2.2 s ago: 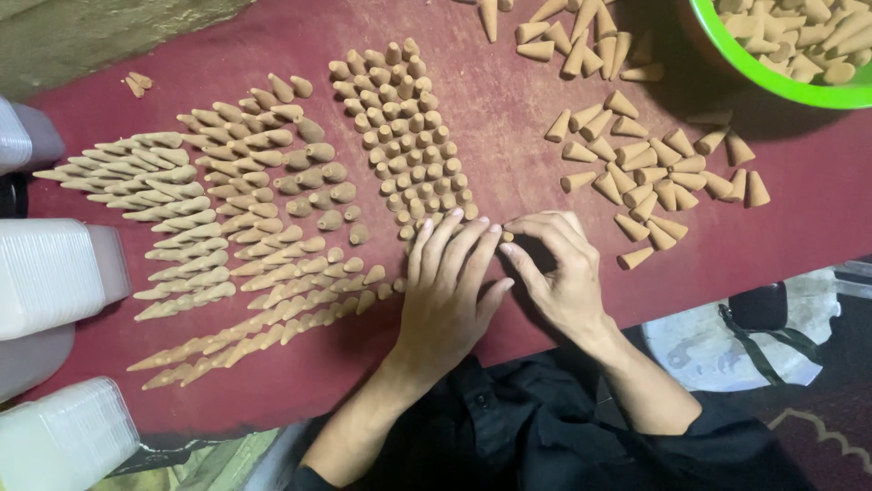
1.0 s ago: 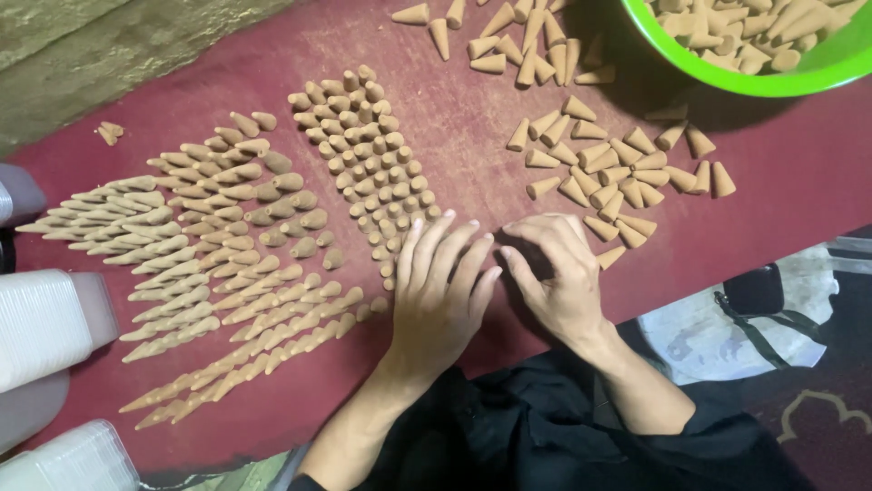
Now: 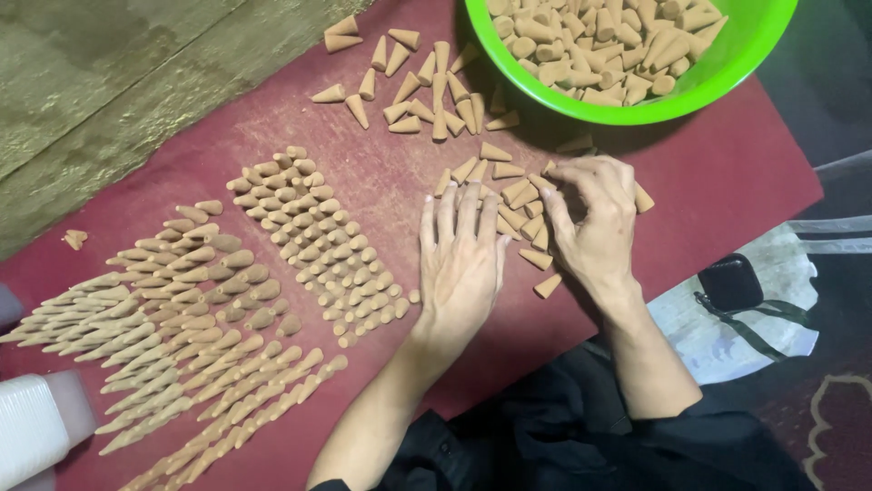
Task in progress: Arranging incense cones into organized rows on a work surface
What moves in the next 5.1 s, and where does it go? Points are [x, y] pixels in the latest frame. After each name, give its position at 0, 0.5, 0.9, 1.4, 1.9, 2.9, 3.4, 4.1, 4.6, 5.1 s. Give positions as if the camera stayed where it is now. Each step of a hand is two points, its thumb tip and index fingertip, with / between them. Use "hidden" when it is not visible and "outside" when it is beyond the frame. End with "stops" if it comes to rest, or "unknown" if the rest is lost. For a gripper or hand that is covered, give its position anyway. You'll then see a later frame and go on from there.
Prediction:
bunch of loose tan incense cones: [525, 202] [529, 205] [535, 202] [535, 201] [531, 198] [532, 194] [502, 172] [492, 181] [496, 182] [520, 191]
left hand: [507, 237]/[491, 198] [523, 238]/[512, 196] [518, 219]/[493, 175] [539, 232]/[509, 173] [538, 231]/[485, 174] [560, 270]/[510, 180] [520, 236]/[485, 177] [506, 226]/[488, 202] [509, 225]/[490, 200] [527, 237]/[508, 198]
right hand: [543, 186]/[549, 171] [561, 177]/[562, 173] [512, 269]/[551, 182] [524, 264]/[547, 198] [521, 282]/[552, 192] [551, 173]/[589, 127] [505, 201]/[522, 154] [512, 202]/[520, 173] [523, 190]/[527, 168] [561, 201]/[563, 168]

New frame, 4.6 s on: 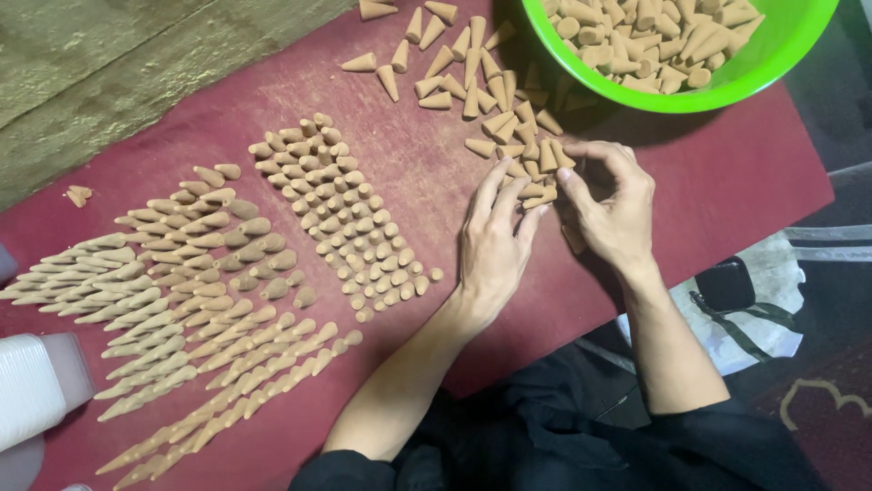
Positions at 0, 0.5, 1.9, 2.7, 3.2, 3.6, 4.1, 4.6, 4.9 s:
tan incense cone: hidden [600, 171] [430, 253] stops
tan incense cone: hidden hidden hidden hidden hidden hidden [543, 217] [544, 205] [503, 216]
bunch of loose tan incense cones: [535, 161] [559, 172] stops
left hand: [544, 205]/[527, 179] [561, 219]/[546, 177] [432, 294]/[430, 256] [447, 304]/[430, 260] [451, 308]/[432, 257] [492, 272]/[482, 249] [536, 225]/[543, 203] [535, 219]/[541, 205] [499, 228]/[500, 212]
right hand: [560, 172]/[567, 148] [599, 184]/[606, 150] [429, 268]/[425, 257] [427, 268]/[424, 257] [435, 267]/[429, 252] [508, 241]/[511, 223] [542, 225]/[549, 206] [547, 215]/[549, 209] [501, 226]/[507, 210]

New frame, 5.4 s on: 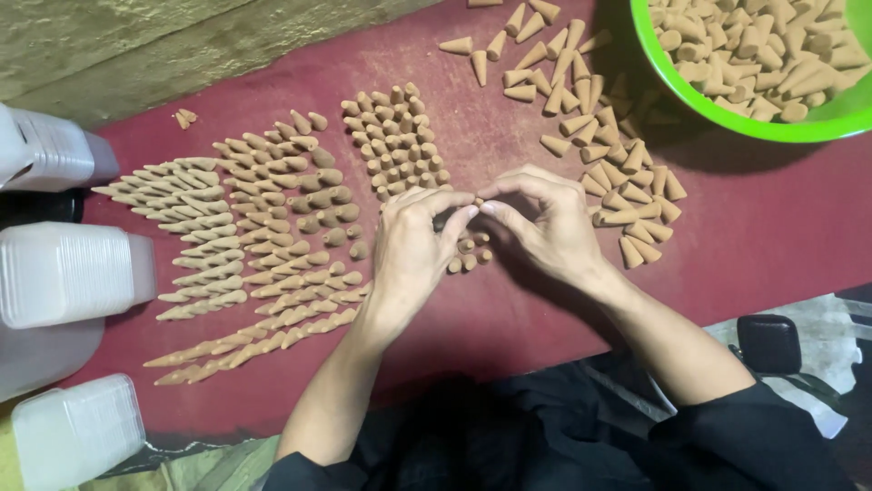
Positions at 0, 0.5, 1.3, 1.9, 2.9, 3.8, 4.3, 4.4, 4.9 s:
tan incense cone: [478, 202] [476, 217] [478, 222] stops
tan incense cone: hidden hidden hidden hidden [635, 153] [539, 175] [479, 201] [476, 204] [473, 207]
left hand: [473, 208]/[474, 201] [470, 220]/[468, 214] [474, 227]/[468, 222] [473, 226]/[467, 218] [632, 168]/[627, 155] [536, 183]/[540, 173] [476, 209]/[475, 202] [473, 211]/[470, 205] [469, 213]/[464, 207]
right hand: [482, 208]/[482, 196] [478, 217]/[475, 210] [479, 222]/[476, 215] [483, 223]/[480, 210] [643, 165]/[655, 152] [536, 187]/[538, 161] [481, 208]/[477, 196] [479, 209]/[475, 200] [473, 212]/[474, 201]

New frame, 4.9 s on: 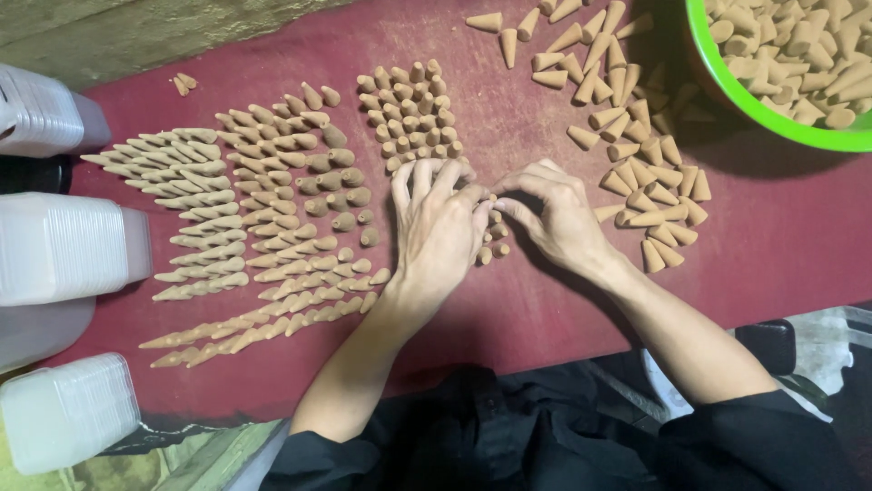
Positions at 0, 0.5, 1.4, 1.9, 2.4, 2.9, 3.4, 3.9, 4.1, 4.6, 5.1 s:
tan incense cone: hidden hidden [636, 167] [590, 180] [499, 174] [486, 182] [485, 186] [486, 187] hidden hidden hidden
left hand: [489, 206]/[484, 199] [559, 205]/[556, 185] [605, 193]/[616, 180] [585, 189]/[590, 173] [492, 183]/[494, 174] [482, 186]/[481, 184] [483, 190]/[477, 190] [483, 190]/[477, 192] [498, 179]/[493, 169] [567, 168]/[562, 158] [568, 144]/[574, 133]
right hand: [494, 205]/[495, 193] [584, 184]/[591, 166] [619, 201]/[632, 189] [593, 190]/[603, 160] [498, 182]/[501, 163] [488, 189]/[488, 177] [488, 191]/[488, 181] [494, 191]/[493, 182] [519, 178]/[519, 163] [581, 156]/[588, 141] [572, 146]/[576, 116]

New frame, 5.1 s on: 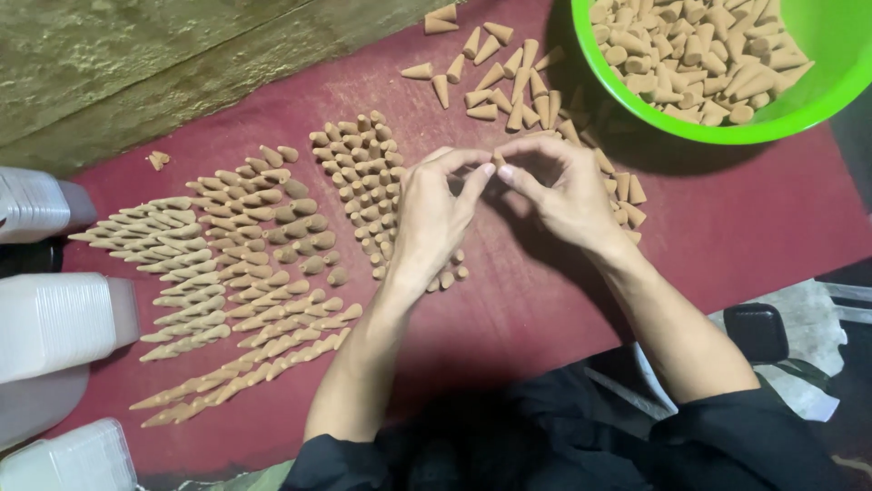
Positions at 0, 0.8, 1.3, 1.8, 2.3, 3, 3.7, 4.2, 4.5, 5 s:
tan incense cone: [499, 161] [430, 198] stops
tan incense cone: hidden hidden hidden [535, 136] [566, 127] [554, 141] [526, 144] [455, 172] [429, 178] [426, 184]
left hand: [492, 169]/[497, 159] [432, 204]/[426, 202] [426, 208]/[418, 207] [499, 179]/[496, 163] [549, 162]/[543, 152] [545, 159]/[540, 150] [508, 160]/[516, 145] [450, 179]/[456, 166] [423, 186]/[427, 177] [422, 193]/[419, 190]
right hand: [499, 170]/[497, 144] [435, 205]/[432, 195] [435, 202]/[430, 194] [534, 142]/[540, 129] [573, 134]/[577, 127] [567, 133]/[565, 124] [516, 155]/[523, 128] [459, 180]/[457, 163] [433, 183]/[431, 171] [435, 186]/[429, 179]

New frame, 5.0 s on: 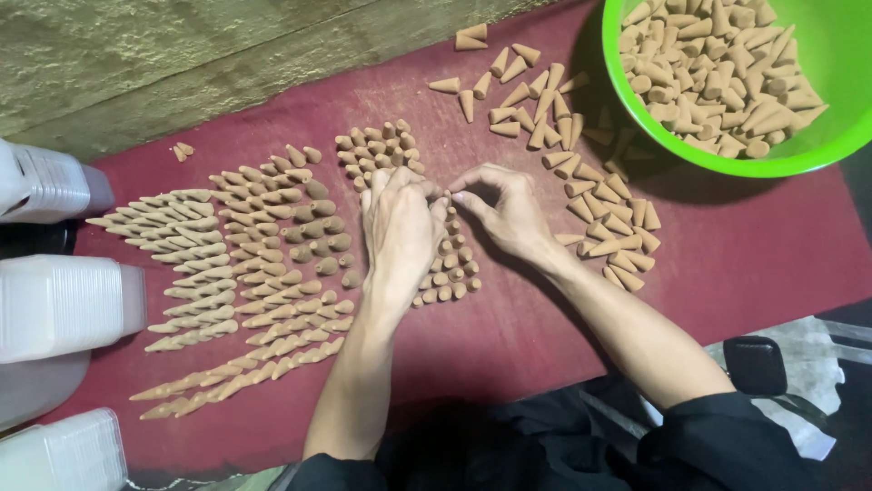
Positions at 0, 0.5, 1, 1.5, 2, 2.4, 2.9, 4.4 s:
tan incense cone: hidden hidden hidden hidden [567, 159] [572, 164] [543, 158] [439, 187]
left hand: [442, 204]/[438, 200] [441, 206]/[439, 201] [440, 206]/[437, 202] [464, 190]/[467, 177] [560, 179]/[555, 179] [560, 182]/[563, 177] [532, 169]/[534, 165] [435, 195]/[431, 191]
right hand: [455, 198]/[450, 190] [456, 198]/[450, 193] [456, 197]/[449, 193] [511, 168]/[510, 153] [573, 165]/[579, 148] [569, 174]/[570, 147] [538, 173]/[549, 148] [446, 190]/[439, 181]

